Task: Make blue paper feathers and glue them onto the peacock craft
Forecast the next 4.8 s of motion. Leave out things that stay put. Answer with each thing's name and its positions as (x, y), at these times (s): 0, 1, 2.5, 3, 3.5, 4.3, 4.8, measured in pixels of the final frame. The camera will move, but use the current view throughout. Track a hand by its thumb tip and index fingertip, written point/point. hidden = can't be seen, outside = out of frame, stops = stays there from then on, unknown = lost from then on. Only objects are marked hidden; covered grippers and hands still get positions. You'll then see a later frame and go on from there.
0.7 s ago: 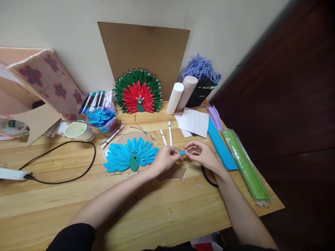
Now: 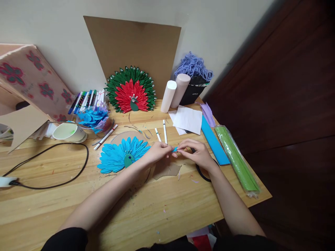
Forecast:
left hand: (175, 148)/(176, 156) (176, 146)/(178, 149) (175, 151)/(175, 153) stops

